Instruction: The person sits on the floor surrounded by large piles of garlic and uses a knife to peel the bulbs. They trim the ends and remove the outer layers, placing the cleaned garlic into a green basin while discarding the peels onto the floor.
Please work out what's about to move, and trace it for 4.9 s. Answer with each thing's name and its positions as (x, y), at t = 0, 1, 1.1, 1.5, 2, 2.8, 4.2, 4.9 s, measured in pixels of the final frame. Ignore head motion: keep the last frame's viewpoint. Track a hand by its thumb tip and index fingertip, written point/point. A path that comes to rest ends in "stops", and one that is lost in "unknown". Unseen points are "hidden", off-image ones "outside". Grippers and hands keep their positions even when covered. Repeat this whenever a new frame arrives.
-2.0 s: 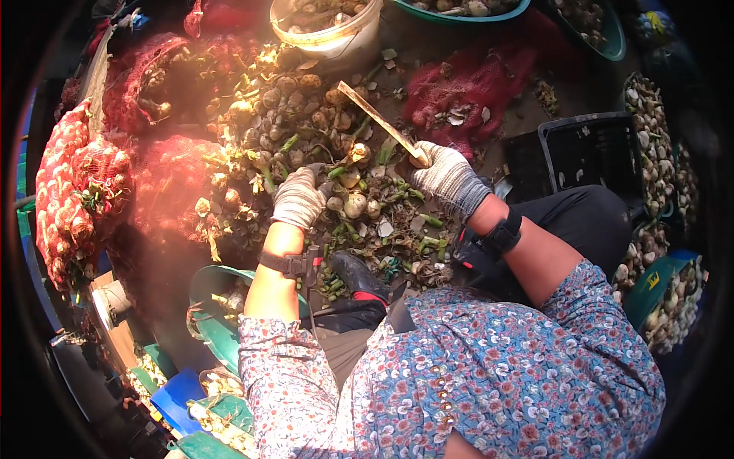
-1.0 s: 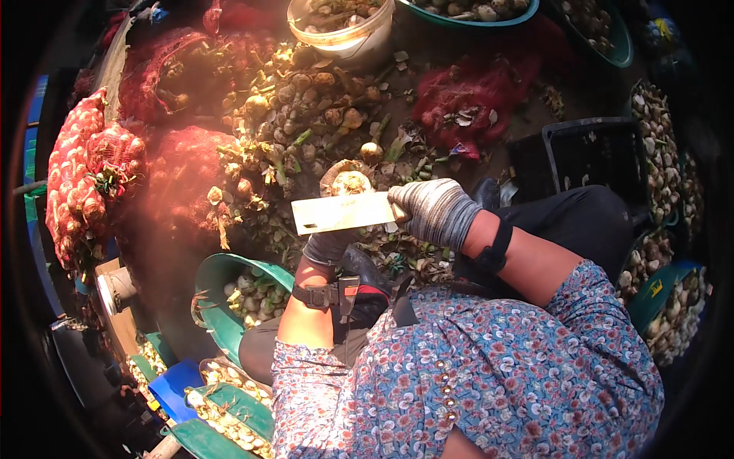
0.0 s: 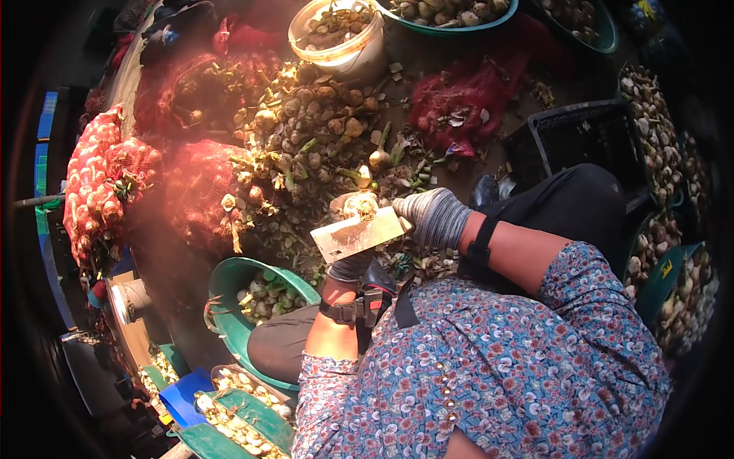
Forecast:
cleaver knife with wooden handle: (358, 234) (354, 207) (369, 186) (391, 101) (396, 123) (376, 136) (393, 155) (378, 132)
garlic bulb with yellowish stalk: (360, 208) (350, 203) (332, 231) hidden hidden hidden hidden hidden
large garlic bulb with stalk: (380, 160) (380, 160) (380, 160) (380, 160) (375, 172) (365, 200) (359, 226) hidden
left hand: (378, 229)/(370, 206) (368, 231)/(368, 214) (345, 243)/(341, 224) (311, 211)/(302, 194) (393, 164)/(382, 162) (381, 204)/(382, 190) (389, 253)/(364, 211) (352, 185)/(350, 174)
right hand: (408, 226)/(400, 214) (405, 223)/(395, 205) (418, 207)/(413, 194) (400, 149)/(406, 148) (408, 165)/(413, 157) (392, 184)/(397, 179) (440, 187)/(441, 177) (407, 166)/(414, 156)

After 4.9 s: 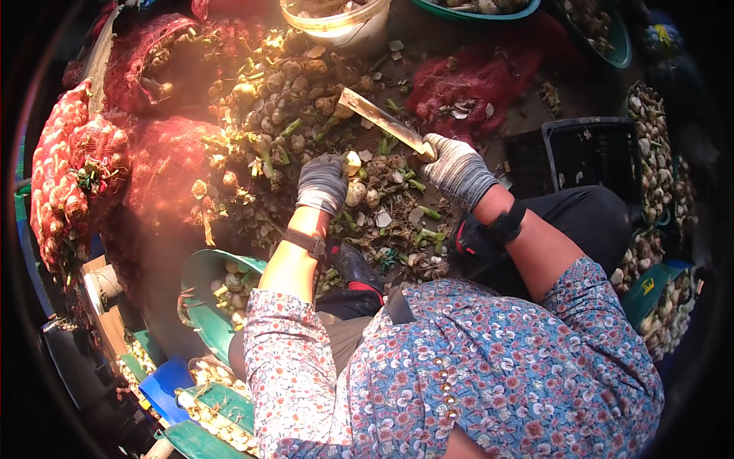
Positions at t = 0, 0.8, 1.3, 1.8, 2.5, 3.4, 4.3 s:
cleaver knife with wooden handle: (382, 119) (347, 197) (358, 228) (366, 136) (378, 171) (364, 166) (352, 237)
white garlic bulb: (347, 165) (354, 173) (351, 201) (369, 215) (324, 224) hidden hidden
round white garlic bulb: (356, 193) (356, 193) (356, 193) (356, 193) (356, 193) (348, 178) (352, 202)
left hand: (341, 173)/(339, 160) (363, 194)/(364, 172) (378, 227)/(367, 197) (401, 236)/(357, 191) (331, 229)/(329, 215) (361, 189)/(347, 172) (367, 236)/(354, 208)
right hand: (412, 163)/(419, 151) (408, 209)/(405, 196) (412, 227)/(407, 214) (384, 194)/(385, 195) (425, 200)/(424, 187) (411, 197)/(412, 181) (408, 236)/(402, 218)

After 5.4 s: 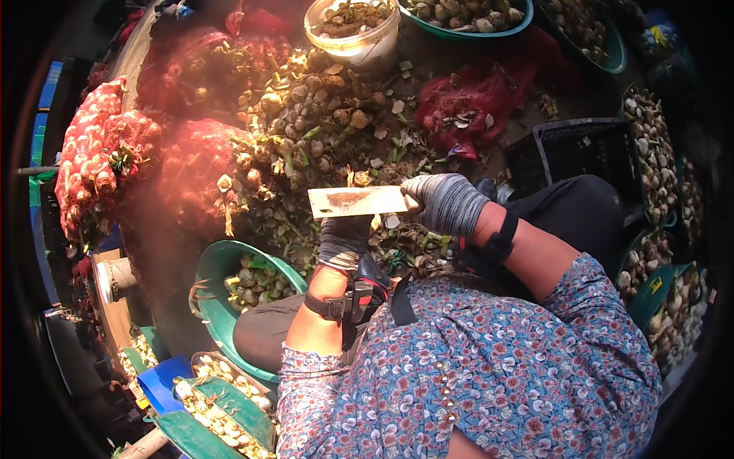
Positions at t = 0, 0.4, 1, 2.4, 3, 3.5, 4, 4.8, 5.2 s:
cleaver knife with wooden handle: (358, 201) (380, 154) (367, 174) (346, 241) (367, 228) (367, 146) (356, 194) (389, 135) (360, 184)
white garlic bulb: (383, 199) (383, 199) hidden (354, 209) (357, 212) (381, 206) (348, 188) hidden hidden
left hand: (371, 218)/(371, 196) (285, 234)/(271, 211) (363, 190)/(356, 187) (367, 218)/(352, 196) (376, 234)/(373, 211) (404, 224)/(356, 174) (360, 220)/(364, 196) (391, 202)/(384, 188) (374, 204)/(378, 188)
right hand: (414, 212)/(410, 197) (421, 183)/(420, 173) (412, 194)/(412, 185) (399, 232)/(396, 225) (407, 214)/(403, 206) (375, 205)/(371, 197) (404, 217)/(405, 199) (420, 177)/(417, 163) (405, 205)/(405, 193)

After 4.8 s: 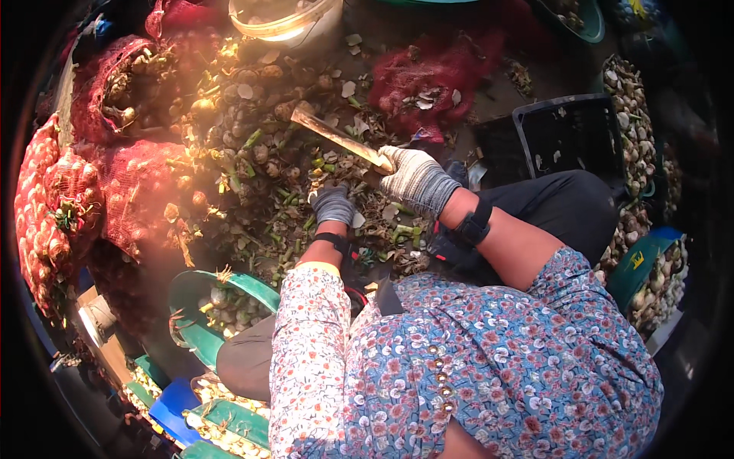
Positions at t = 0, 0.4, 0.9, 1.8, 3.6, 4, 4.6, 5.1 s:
cleaver knife with wooden handle: (337, 135) (313, 200) (317, 146) (317, 270) (342, 153) (334, 135) (337, 122) outside
garlic bulb with dry husk: hidden hidden (320, 226) (317, 228) (203, 346) hidden hidden hidden
small garlic bulb with long stalk: hidden hidden hidden hidden hidden hidden (237, 145) (226, 100)
left hand: (350, 198)/(340, 183) (333, 212)/(334, 193) (334, 220)/(298, 192) (330, 247)/(321, 223) (214, 333)/(205, 318) (218, 212)/(207, 194) (258, 155)/(241, 144) (238, 116)/(230, 110)
right hand: (381, 181)/(375, 163) (369, 217)/(366, 201) (348, 217)/(351, 195) (386, 252)/(376, 244) (399, 193)/(394, 174) (366, 183)/(370, 169) (359, 173)/(368, 161) (446, 72)/(442, 93)

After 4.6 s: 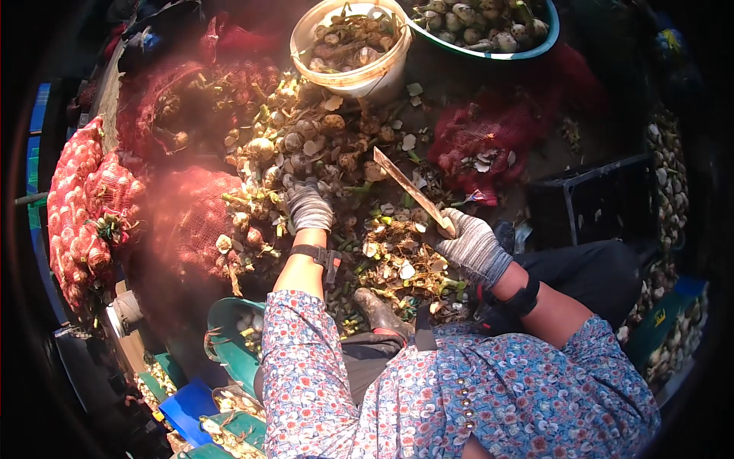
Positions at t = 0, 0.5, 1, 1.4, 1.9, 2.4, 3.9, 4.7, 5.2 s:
cleaver knife with wooden handle: (408, 186) (569, 98) (528, 105) (471, 123) (403, 220) (425, 188) (419, 196) (435, 146) (399, 208)
small garlic bulb with long stalk: (298, 179) (295, 141) hidden hidden hidden hidden hidden hidden hidden
white garlic bulb: hidden hidden hidden (391, 158) (357, 245) (377, 283) (317, 318) hidden hidden
left hand: (318, 192)/(302, 179) (308, 160)/(299, 151) (383, 112)/(366, 109) (378, 139)/(378, 140) (365, 249)/(365, 238) (391, 304)/(362, 252) (350, 321)/(311, 298) (390, 211)/(361, 189) (407, 206)/(403, 195)
right hand: (425, 239)/(433, 227) (529, 189)/(520, 201) (496, 173)/(495, 189) (463, 194)/(464, 201) (445, 253)/(444, 240) (415, 239)/(417, 247) (454, 233)/(455, 215) (438, 216)/(443, 201) (441, 238)/(440, 223)

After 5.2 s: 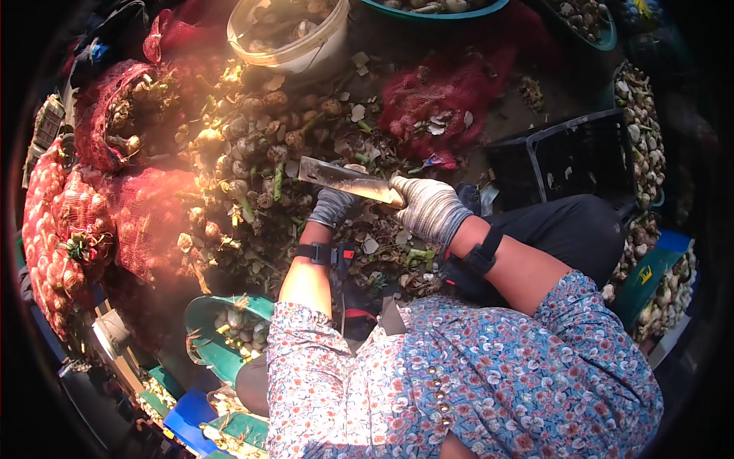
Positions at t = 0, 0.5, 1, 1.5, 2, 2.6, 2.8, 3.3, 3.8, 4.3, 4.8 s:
cleaver knife with wooden handle: (347, 181) (330, 271) (349, 235) (342, 201) (347, 230) (342, 209) (339, 198) (334, 180) (341, 150) (431, 76) (427, 73)
garlic bulb with green stalk: (353, 172) (342, 241) (348, 274) (355, 272) (308, 287) hidden hidden hidden hidden hidden hidden
small brownish garlic bulb: hidden hidden hidden hidden hidden hidden hidden (272, 195) (265, 179) hidden hidden
left hand: (361, 179)/(357, 168) (358, 248)/(337, 220) (376, 274)/(340, 243) (359, 276)/(327, 238) (321, 283)/(311, 267) (223, 230)/(201, 230) (258, 196)/(234, 188) (278, 207)/(262, 195) (243, 168)/(253, 164) (233, 119)/(229, 121) (257, 68)/(243, 63)
right hand: (396, 208)/(394, 192) (396, 262)/(382, 249) (407, 235)/(401, 222) (363, 283)/(342, 248) (405, 255)/(401, 235) (390, 235)/(391, 219) (388, 227)/(388, 212) (377, 212)/(377, 201) (373, 224)/(372, 206) (424, 162)/(425, 164) (414, 136)/(420, 140)

